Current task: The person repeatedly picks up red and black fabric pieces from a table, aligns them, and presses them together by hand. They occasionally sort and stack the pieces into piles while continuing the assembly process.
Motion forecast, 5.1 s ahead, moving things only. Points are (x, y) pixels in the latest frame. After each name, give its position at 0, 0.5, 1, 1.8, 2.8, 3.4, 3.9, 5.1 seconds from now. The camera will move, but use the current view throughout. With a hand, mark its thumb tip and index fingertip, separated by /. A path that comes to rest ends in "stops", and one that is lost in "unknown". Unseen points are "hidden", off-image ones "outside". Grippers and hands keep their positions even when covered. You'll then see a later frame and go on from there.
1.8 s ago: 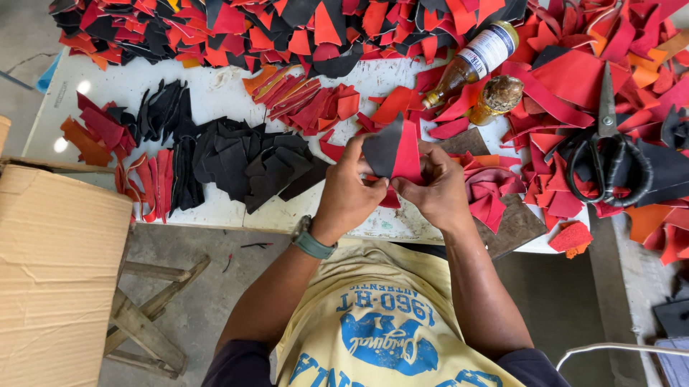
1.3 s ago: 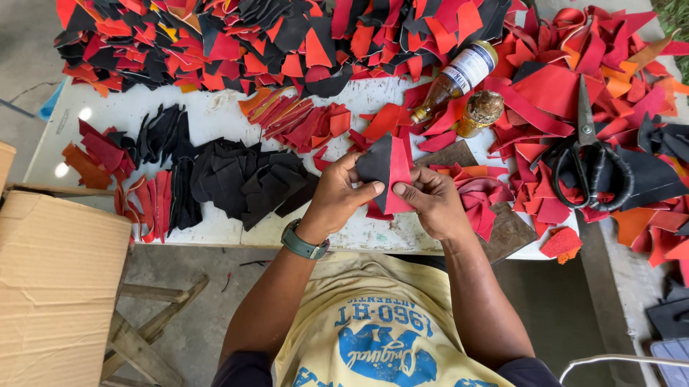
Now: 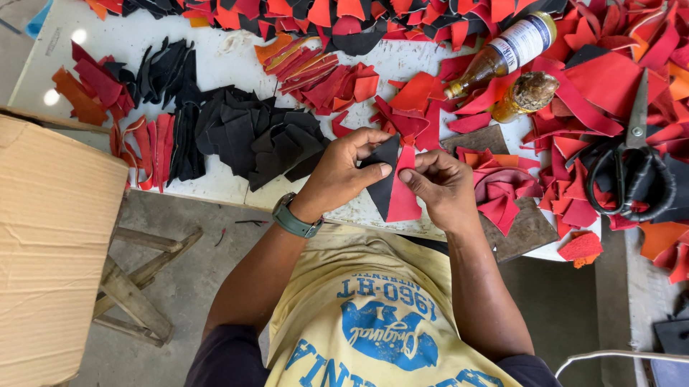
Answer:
black triangular fabric piece: (382, 172) (381, 176) (377, 189) (378, 199) (378, 187) (380, 184) (381, 151) (376, 179)
red triangular fabric piece: (404, 193) (398, 199) (395, 204) (393, 205) (396, 199) (397, 197) (396, 172) (397, 191)
left hand: (386, 169)/(392, 140) (386, 173)/(390, 149) (392, 161)/(395, 153) (396, 160)/(395, 153) (389, 164)/(390, 138) (392, 144)/(389, 136) (391, 150)/(378, 121) (384, 148)/(386, 145)
right hand: (404, 174)/(410, 168) (399, 176)/(407, 171) (408, 168)/(413, 162) (407, 166)/(409, 171) (402, 169)/(403, 167) (401, 147)/(403, 147) (401, 154)/(406, 164) (398, 155)/(394, 154)

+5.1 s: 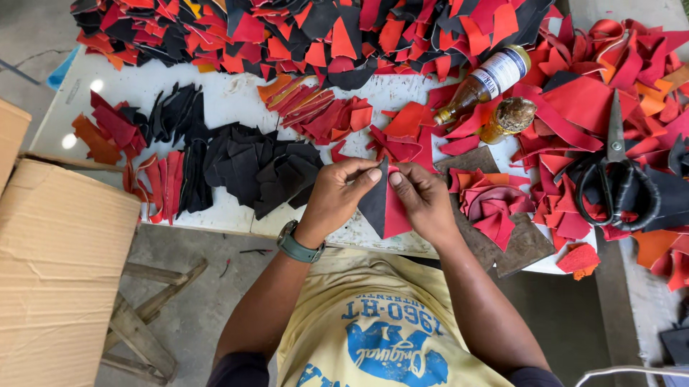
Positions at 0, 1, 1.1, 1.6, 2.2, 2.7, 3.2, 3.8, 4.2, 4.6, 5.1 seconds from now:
black triangular fabric piece: (374, 202) (358, 211) (356, 208) (357, 209) (359, 208) (366, 233) (371, 231) (385, 193) (332, 94) outside hidden
red triangular fabric piece: (395, 213) (372, 205) (371, 201) (373, 199) (372, 203) (379, 239) (390, 240) (395, 219) (350, 116) outside hidden
left hand: (380, 173)/(381, 170) (360, 233)/(357, 212) (359, 233)/(357, 213) (356, 229)/(357, 211) (360, 231)/(358, 211) (376, 209)/(370, 198) (381, 202)/(384, 193) (376, 225)/(371, 215) (327, 134)/(317, 120) outside (213, 10)/(207, 4)
right hand: (393, 178)/(390, 178) (369, 241)/(367, 209) (365, 229)/(365, 199) (368, 222)/(365, 194) (372, 236)/(369, 206) (390, 218)/(395, 203) (394, 205)/(395, 204) (417, 186)/(418, 187) (443, 182)/(447, 169) (432, 205)/(433, 195) (420, 217)/(422, 211)

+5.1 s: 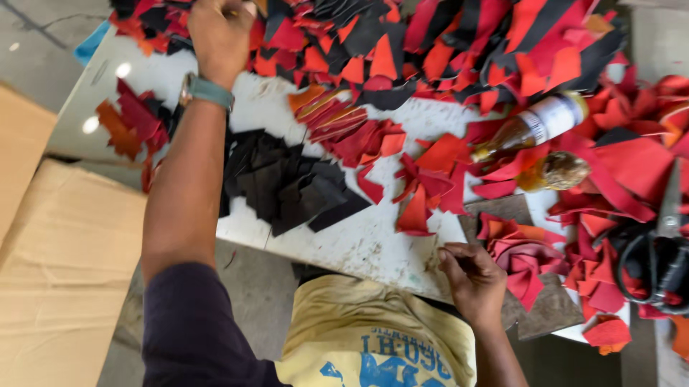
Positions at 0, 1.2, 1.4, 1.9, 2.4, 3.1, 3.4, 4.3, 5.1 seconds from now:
black notched fabric piece: hidden (314, 243) (325, 247) (355, 217) (352, 218) (355, 218) (355, 217) (424, 247) (389, 203)
left hand: (255, 15)/(250, 8) (316, 210)/(312, 216) (316, 211)/(308, 217) (358, 229)/(356, 214) (356, 230)/(352, 214) (356, 230)/(354, 211) (353, 229)/(354, 203) (412, 253)/(415, 239) (403, 211)/(385, 190)
right hand: (440, 255)/(443, 248) (330, 259)/(335, 250) (345, 253)/(358, 246) (411, 259)/(423, 228) (414, 269)/(420, 245) (438, 219)/(439, 205) (417, 244)/(425, 200) (426, 219)/(428, 201) (410, 226)/(416, 214)

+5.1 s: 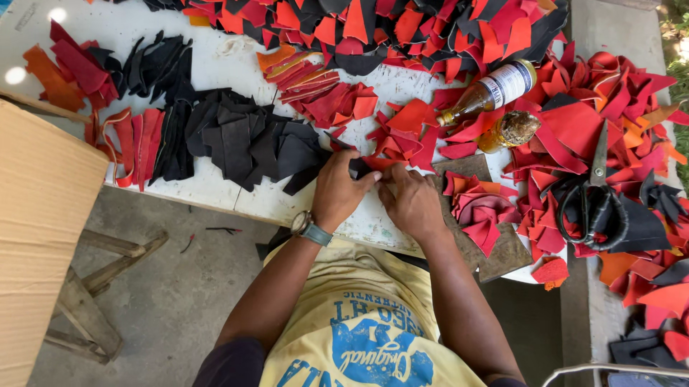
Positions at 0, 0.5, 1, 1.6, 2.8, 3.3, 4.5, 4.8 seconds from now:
black notched fabric piece: (358, 168) (346, 164) (342, 166) (333, 158) (325, 165) (354, 187) (353, 193) (352, 201)
red tapered fabric strip: (378, 163) (375, 164) (368, 176) (360, 162) (345, 180) (363, 208) (409, 195) (394, 220)
left hand: (372, 175)/(355, 154) (364, 173)/(346, 150) (352, 181)/(347, 152) (353, 171)/(338, 137) (355, 185)/(333, 147) (375, 211)/(362, 171) (363, 207)/(366, 182) (355, 215)/(363, 193)
right hand: (379, 190)/(385, 178) (377, 195)/(370, 181) (397, 156)/(397, 153) (393, 196)/(401, 191) (369, 229)/(381, 205) (373, 224)/(375, 210) (405, 210)/(422, 173) (396, 239)/(395, 195)

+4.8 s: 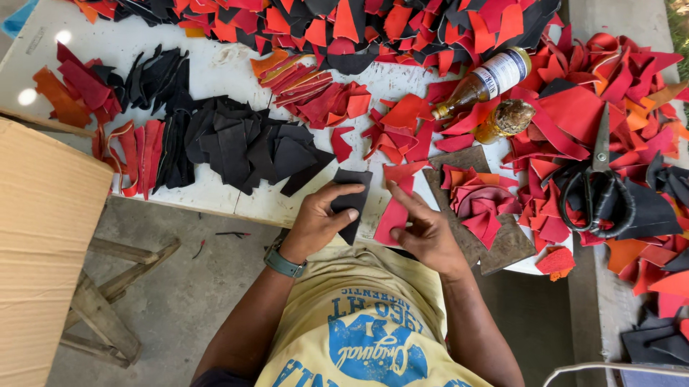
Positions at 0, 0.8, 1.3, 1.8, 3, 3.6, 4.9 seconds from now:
black notched fabric piece: (350, 199) (365, 208) (363, 209) (361, 210) (364, 209) (361, 218) (365, 223)
red tapered fabric strip: (393, 216) (388, 220) (388, 223) (384, 226) (385, 223) (381, 229) (391, 233)
left hand: (354, 213)/(360, 191) (367, 234)/(378, 194) (361, 232)/(373, 194) (358, 233)/(375, 202) (377, 211)/(380, 188) (376, 202)/(381, 191) (375, 213)/(376, 170)
right hand: (396, 236)/(393, 191) (397, 245)/(395, 180) (396, 245)/(393, 181) (396, 250)/(387, 189) (392, 207)/(390, 195) (392, 203)/(391, 200) (392, 218)/(388, 195)

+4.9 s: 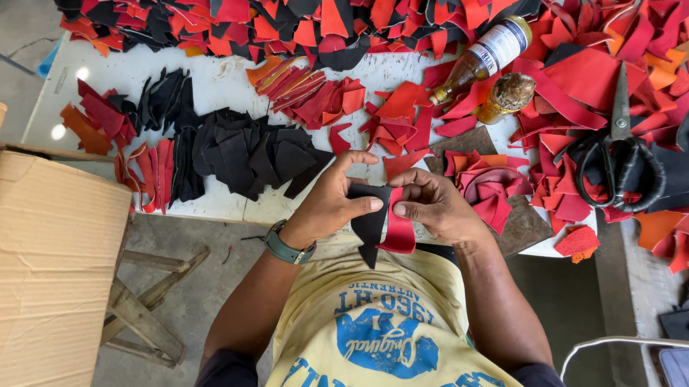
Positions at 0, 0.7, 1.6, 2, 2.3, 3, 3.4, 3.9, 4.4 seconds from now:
black notched fabric piece: (369, 217) (365, 207) (375, 200) (372, 203) (372, 201) (367, 170) (363, 170) (357, 161) (358, 174)
red tapered fabric strip: (398, 225) (392, 206) (407, 213) (404, 212) (402, 209) (398, 172) (390, 171) (384, 162) (387, 170)
left hand: (378, 206)/(375, 162) (375, 195)/(362, 153) (385, 191)/(376, 156) (385, 190)/(374, 157) (385, 187)/(372, 156) (371, 164)/(369, 141) (369, 169)/(375, 133) (369, 167)/(368, 132) (365, 186)/(368, 143)
right hand: (397, 209)/(392, 186) (395, 224)/(387, 186) (403, 191)/(391, 189) (401, 192)/(389, 187) (398, 190)/(386, 183) (395, 164)/(379, 162) (386, 173)/(375, 166) (379, 167)/(374, 162) (381, 187)/(371, 179)

